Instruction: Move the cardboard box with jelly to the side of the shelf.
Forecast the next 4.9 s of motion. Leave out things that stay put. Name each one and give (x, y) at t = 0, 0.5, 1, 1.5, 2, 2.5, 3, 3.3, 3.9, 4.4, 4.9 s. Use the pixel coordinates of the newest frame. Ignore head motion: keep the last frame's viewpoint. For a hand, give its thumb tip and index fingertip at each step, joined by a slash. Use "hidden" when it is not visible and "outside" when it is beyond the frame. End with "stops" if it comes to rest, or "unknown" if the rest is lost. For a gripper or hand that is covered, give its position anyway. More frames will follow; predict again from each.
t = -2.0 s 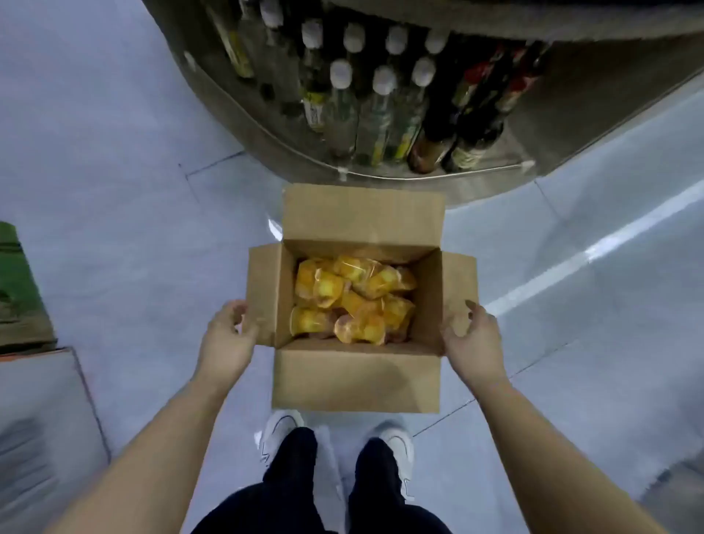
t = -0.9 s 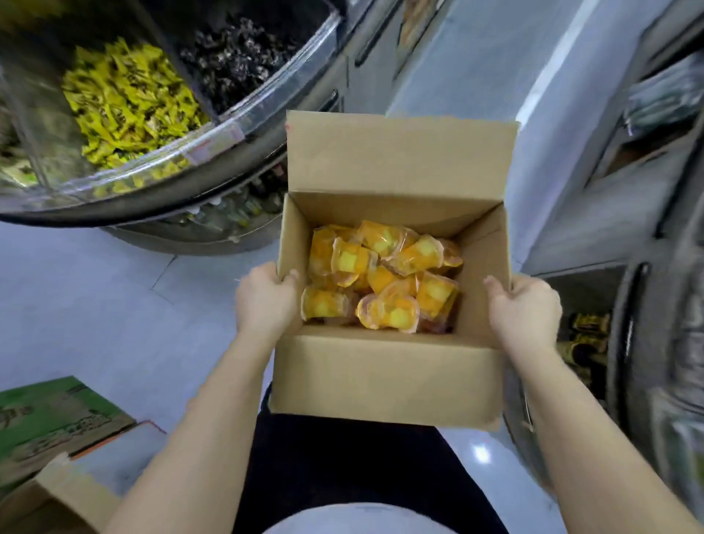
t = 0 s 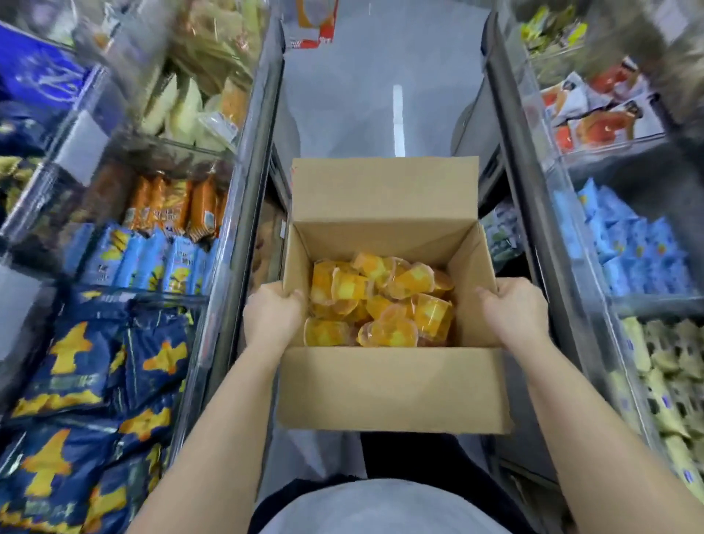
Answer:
open cardboard box: (389, 295) (396, 65) outside outside outside outside outside outside outside (266, 43) (263, 37)
yellow jelly cup: (351, 288) (351, 288) (351, 288) (351, 288) (351, 288) (351, 288) (351, 288) (351, 288) (351, 288) (351, 288) (277, 46)
yellow jelly cup: (430, 315) (430, 315) (430, 315) (430, 315) (430, 315) (430, 315) (430, 315) (430, 315) (430, 315) (430, 315) (258, 55)
left hand: (295, 289)/(298, 299) (328, 72)/(328, 84) outside outside outside outside outside outside outside (283, 30)/(285, 34) (274, 42)/(283, 48)
right hand: (482, 286)/(495, 309) (460, 66)/(473, 63) outside outside outside outside outside outside outside (249, 52)/(248, 53) (259, 48)/(257, 61)

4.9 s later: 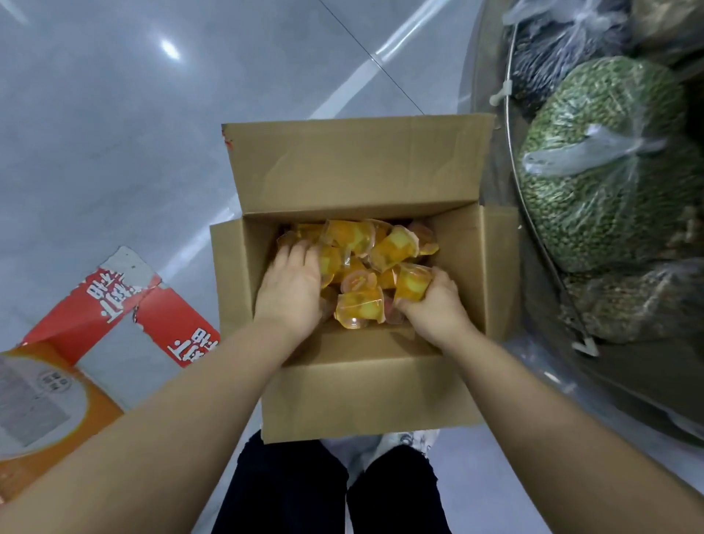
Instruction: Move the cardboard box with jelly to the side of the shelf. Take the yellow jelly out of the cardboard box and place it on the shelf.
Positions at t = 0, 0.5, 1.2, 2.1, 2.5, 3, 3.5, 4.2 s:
yellow jelly cup: (328, 262) (323, 281) hidden hidden hidden hidden hidden hidden
left hand: (323, 291)/(315, 237) (343, 295)/(327, 262) unknown

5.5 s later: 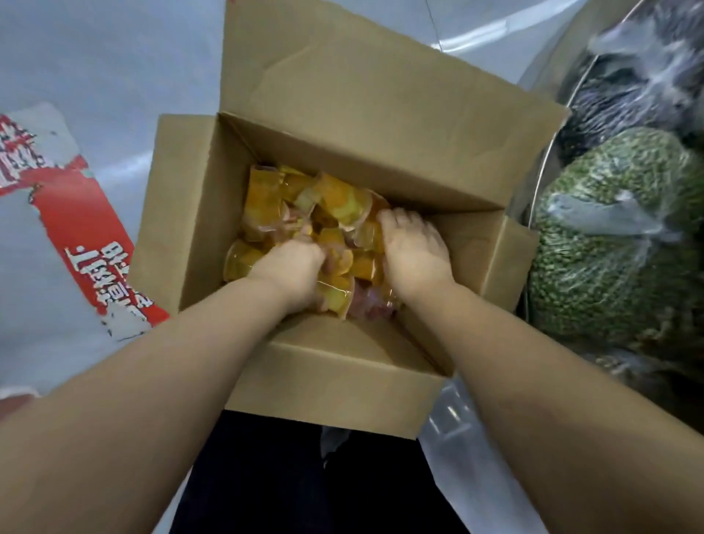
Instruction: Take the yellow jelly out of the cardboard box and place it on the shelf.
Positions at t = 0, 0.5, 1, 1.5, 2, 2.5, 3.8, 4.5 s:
yellow jelly cup: (332, 293) (306, 262) hidden hidden hidden hidden hidden hidden
yellow jelly cup: (376, 233) (657, 297) hidden hidden hidden hidden hidden hidden
left hand: (327, 292)/(326, 259) (368, 326)/(272, 201) unknown
right hand: (389, 243)/(382, 210) (519, 331)/(683, 272) unknown

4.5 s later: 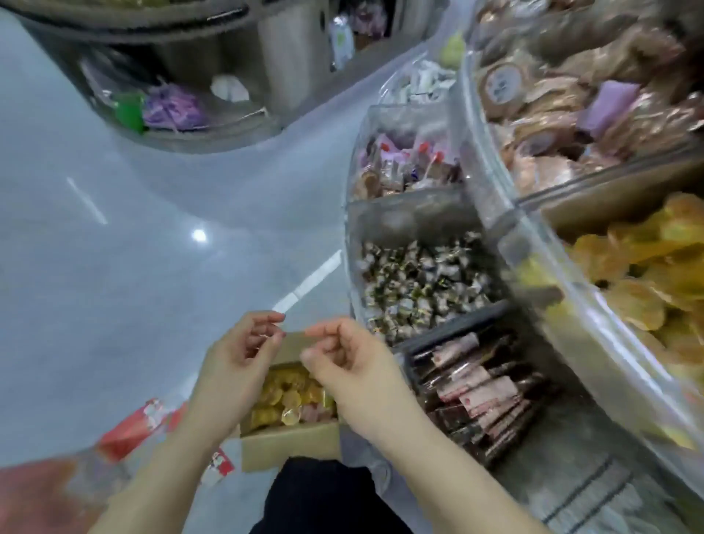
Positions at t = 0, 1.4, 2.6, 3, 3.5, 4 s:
yellow jelly cup: hidden (264, 379) outside (686, 256) (685, 279) (668, 250)
yellow jelly cup: hidden (296, 382) outside outside outside outside
left hand: (280, 336)/(292, 323) (258, 379)/(257, 381) outside (668, 287)/outside (669, 313)/outside (648, 280)/(698, 225)
right hand: (302, 354)/(299, 344) (287, 388)/(296, 367) outside outside outside (680, 324)/(687, 321)

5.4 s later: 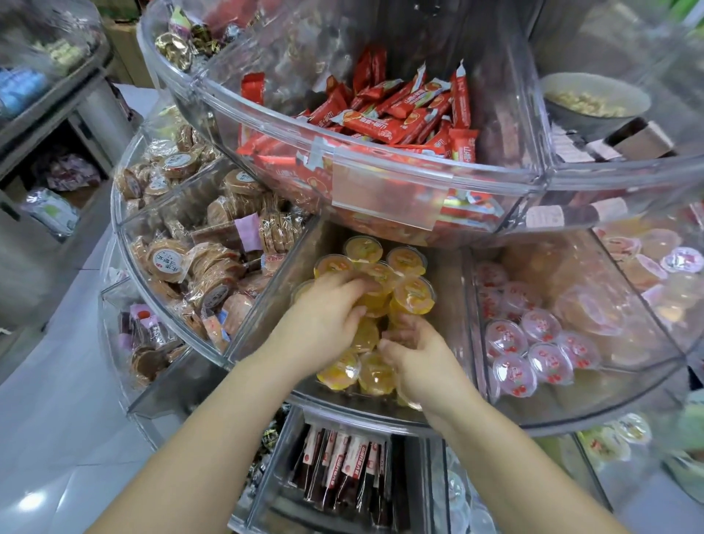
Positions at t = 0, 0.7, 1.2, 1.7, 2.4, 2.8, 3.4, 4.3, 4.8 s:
yellow jelly cup: hidden hidden hidden hidden outside outside outside (342, 350) (358, 304)
yellow jelly cup: hidden hidden hidden hidden outside outside outside (428, 377) (408, 336)
left hand: (361, 305)/(379, 278) (386, 312)/(417, 276) (304, 315)/(327, 290) outside outside outside outside (388, 366)/(354, 318) (362, 334)/(367, 277)
right hand: (376, 341)/(384, 311) (393, 328)/(397, 298) (342, 349)/(332, 339) outside outside outside outside (383, 397)/(411, 360) (388, 344)/(406, 324)

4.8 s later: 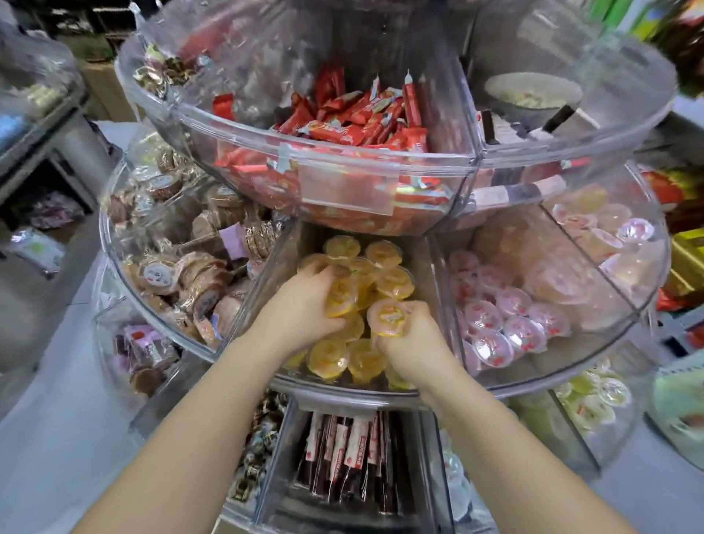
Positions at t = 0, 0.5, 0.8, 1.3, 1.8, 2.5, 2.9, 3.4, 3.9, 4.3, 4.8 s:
yellow jelly cup: hidden hidden hidden hidden hidden hidden hidden hidden outside outside (260, 457)
yellow jelly cup: hidden hidden hidden hidden hidden outside outside outside outside outside (347, 413)
left hand: (345, 322)/(346, 270) (333, 325)/(349, 285) (334, 322)/(344, 292) (369, 322)/(394, 299) (342, 298)/(358, 274) outside outside outside outside outside (317, 461)/(273, 420)
right hand: (370, 329)/(385, 309) (377, 335)/(395, 312) (365, 331)/(399, 302) (369, 340)/(391, 306) (380, 344)/(378, 288) outside outside outside outside outside (332, 432)/(333, 360)

